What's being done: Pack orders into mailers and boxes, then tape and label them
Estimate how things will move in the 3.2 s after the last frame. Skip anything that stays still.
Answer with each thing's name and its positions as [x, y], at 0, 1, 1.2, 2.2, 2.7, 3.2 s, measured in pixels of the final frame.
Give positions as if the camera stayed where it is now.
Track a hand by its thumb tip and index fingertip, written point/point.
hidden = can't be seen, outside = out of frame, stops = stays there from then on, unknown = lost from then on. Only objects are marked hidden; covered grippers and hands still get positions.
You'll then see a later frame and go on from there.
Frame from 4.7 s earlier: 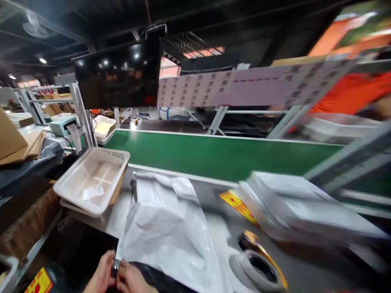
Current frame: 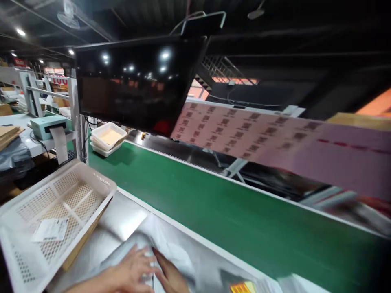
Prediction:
white plastic mailer bag: [150, 265] outside outside [183, 292] [148, 273] [148, 278]
left hand: outside/[161, 272] [138, 227]/[143, 215] [141, 221]/[140, 218] [145, 203]/[147, 201] [145, 201]/[142, 202] [135, 216]/[136, 218]
right hand: [153, 266]/[149, 251] [177, 252]/[178, 246] [181, 250]/[183, 249] outside [192, 234]/[192, 232] unknown

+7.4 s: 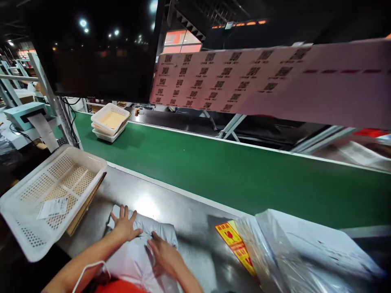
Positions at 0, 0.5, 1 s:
white plastic mailer bag: [139, 254] [139, 263] [128, 257]
left hand: [142, 229]/[135, 211] [132, 230]/[123, 214] [109, 233]/[108, 223]
right hand: [146, 236]/[147, 234] [149, 231]/[155, 225] [154, 252]/[163, 245]

